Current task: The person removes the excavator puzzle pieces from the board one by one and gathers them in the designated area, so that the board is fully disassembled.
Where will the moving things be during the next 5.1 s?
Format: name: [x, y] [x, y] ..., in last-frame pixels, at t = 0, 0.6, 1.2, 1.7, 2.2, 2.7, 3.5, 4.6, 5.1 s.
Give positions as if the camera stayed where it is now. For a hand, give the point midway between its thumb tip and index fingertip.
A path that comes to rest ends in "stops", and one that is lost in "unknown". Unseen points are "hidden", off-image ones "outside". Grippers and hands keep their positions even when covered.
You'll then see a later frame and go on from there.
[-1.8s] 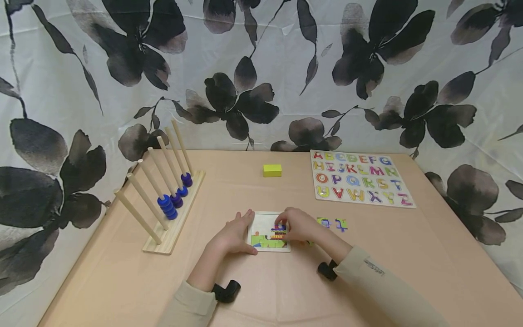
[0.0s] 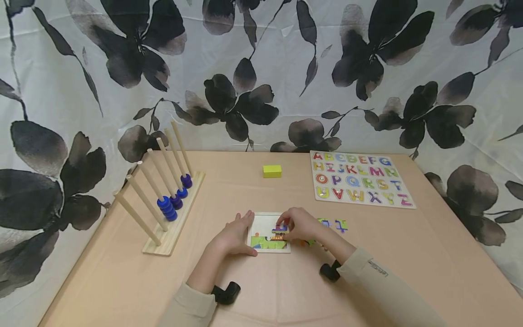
purple and blue excavator puzzle piece: [280, 231] [301, 228] [331, 234] [343, 239] stops
right hand: [278, 234] [299, 232] [332, 237] [342, 244] [343, 245] [340, 241] [297, 241] [256, 245] [256, 245]

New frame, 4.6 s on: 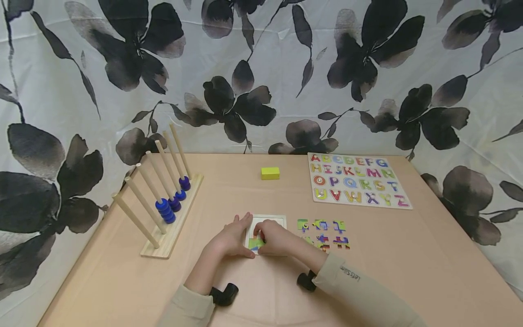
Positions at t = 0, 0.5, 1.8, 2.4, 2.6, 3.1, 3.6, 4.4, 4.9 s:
green corner puzzle piece with blue patch: [254, 244] [255, 244] [291, 253] [307, 262] stops
right hand: [255, 246] [255, 246] [291, 256] [306, 266] [307, 265] [290, 256] [268, 249] stops

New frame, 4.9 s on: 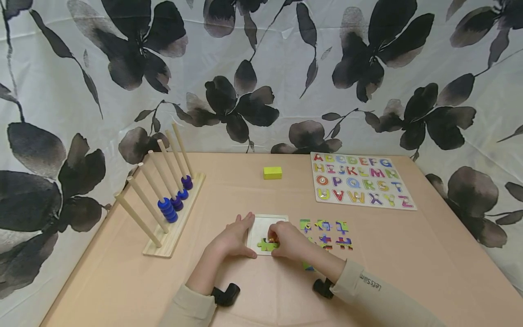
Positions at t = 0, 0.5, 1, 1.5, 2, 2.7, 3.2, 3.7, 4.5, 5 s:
green puzzle piece with side tabs: [267, 245] [268, 244] [282, 246] [310, 256] [328, 264] stops
right hand: [269, 249] [270, 241] [286, 243] [315, 250] [329, 259] [328, 257] [307, 251] [285, 247] [278, 248] [279, 248]

